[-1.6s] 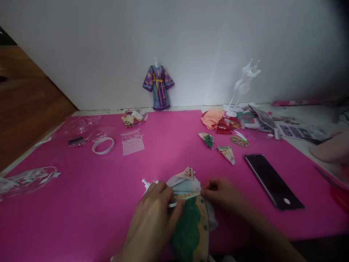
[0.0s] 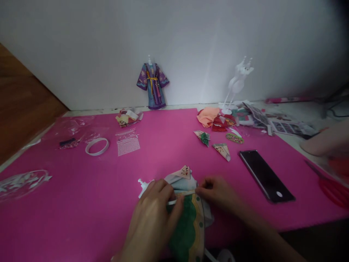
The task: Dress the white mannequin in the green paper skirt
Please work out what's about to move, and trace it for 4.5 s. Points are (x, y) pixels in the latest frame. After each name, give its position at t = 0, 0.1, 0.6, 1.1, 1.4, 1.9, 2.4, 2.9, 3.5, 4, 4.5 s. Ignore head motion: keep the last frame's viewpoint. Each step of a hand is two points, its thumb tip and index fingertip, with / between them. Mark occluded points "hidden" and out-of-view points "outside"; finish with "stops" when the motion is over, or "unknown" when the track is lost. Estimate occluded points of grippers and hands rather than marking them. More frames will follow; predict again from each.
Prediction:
left hand: (178, 193)/(173, 208) (178, 194)/(173, 207) (177, 195)/(173, 208) (177, 194)/(170, 207) (175, 194)/(170, 207) (175, 194)/(170, 205) (174, 194)/(169, 207) (172, 194)/(168, 205) (172, 195)/(166, 206) stops

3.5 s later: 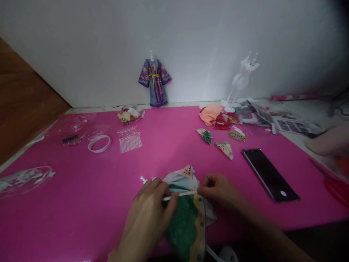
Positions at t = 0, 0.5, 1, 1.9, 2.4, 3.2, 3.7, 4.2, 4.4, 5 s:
green paper skirt: (187, 218) (185, 219) (185, 222) (183, 218) (181, 220) (179, 224) (173, 225) (103, 251) (136, 229) (160, 223)
white mannequin on a stand: (146, 182) (146, 182) (146, 182) (146, 182) (167, 158) (185, 137) stops
strip of white tape: (182, 194) (181, 195) (180, 197) (156, 214) (145, 219) (154, 214) (139, 212) (159, 170) (170, 171) (182, 178)
left hand: (174, 192)/(168, 203) (173, 193)/(167, 204) (172, 193)/(167, 203) (163, 210)/(165, 222) (153, 215)/(156, 229) (160, 210)/(165, 222) (149, 207)/(153, 217) (158, 171)/(162, 179) (170, 169)/(169, 177) (182, 175)/(182, 174)
right hand: (201, 192)/(205, 191) (198, 192)/(203, 189) (198, 193)/(203, 190) (204, 229)/(201, 224) unknown

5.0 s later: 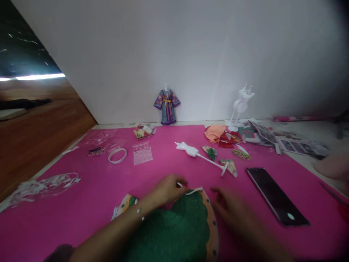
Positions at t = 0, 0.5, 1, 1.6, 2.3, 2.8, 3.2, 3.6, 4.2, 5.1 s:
green paper skirt: (169, 231) (172, 221) (175, 210) (176, 209) (176, 212) (175, 212) (174, 218) stops
strip of white tape: (189, 191) (187, 188) (185, 182) (181, 179) (179, 177) (179, 176) (181, 179) (185, 188) stops
left hand: (189, 189)/(188, 188) (185, 185)/(183, 189) (182, 178)/(176, 185) (180, 175)/(175, 182) (175, 172)/(171, 179) (173, 172)/(169, 180) (177, 178)/(168, 186) (180, 194)/(172, 200) (180, 199)/(171, 206) (179, 199)/(169, 205)
right hand: (212, 200)/(210, 189) (199, 188)/(200, 184) (197, 181)/(199, 182) (196, 182)/(198, 184) (195, 176)/(194, 183) (192, 176)/(195, 185) (198, 172)/(201, 179) (200, 178)/(198, 180) stops

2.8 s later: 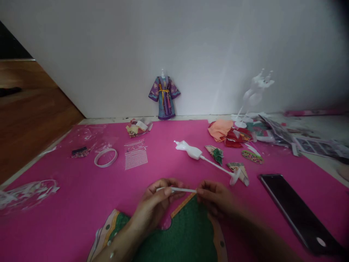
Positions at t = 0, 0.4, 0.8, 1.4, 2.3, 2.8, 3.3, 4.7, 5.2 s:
green paper skirt: (174, 237) (173, 248) (173, 248) (173, 248) (173, 248) (173, 248) (173, 248) (170, 251) (170, 252)
strip of white tape: (180, 190) (182, 194) (187, 203) (187, 206) (186, 204) (186, 203) stops
left hand: (171, 189)/(166, 198) (177, 196)/(165, 207) (181, 218)/(171, 226) (181, 222)/(170, 230) (179, 221)/(167, 229) (179, 217)/(165, 227) (179, 214)/(169, 228) (176, 217)/(166, 227) (176, 216)/(165, 227)
right hand: (196, 188)/(199, 198) (203, 182)/(206, 190) (205, 186)/(202, 189) (203, 187)/(201, 189) (203, 187)/(201, 189) (201, 186)/(202, 185) (205, 188)/(201, 190) (211, 200)/(197, 192) (206, 200)/(196, 195)

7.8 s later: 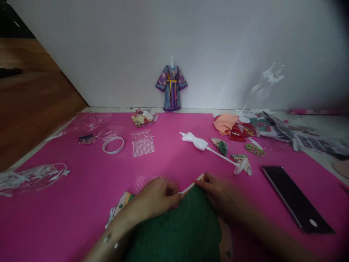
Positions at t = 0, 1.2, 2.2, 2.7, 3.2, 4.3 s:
green paper skirt: (177, 230) (174, 226) (170, 216) (172, 220) (170, 224) (171, 227)
strip of white tape: (189, 188) (187, 187) (186, 189) (185, 190) stops
left hand: (181, 196)/(176, 208) (181, 197)/(173, 209) (170, 197)/(176, 209) (173, 195)/(176, 209) (172, 196)/(176, 208) (172, 201)/(175, 212)

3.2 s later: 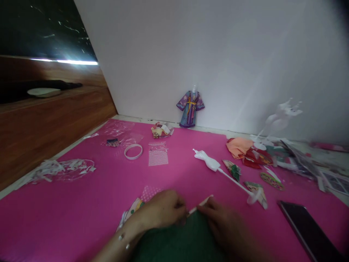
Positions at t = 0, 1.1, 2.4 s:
green paper skirt: (179, 241) (179, 245) (179, 248)

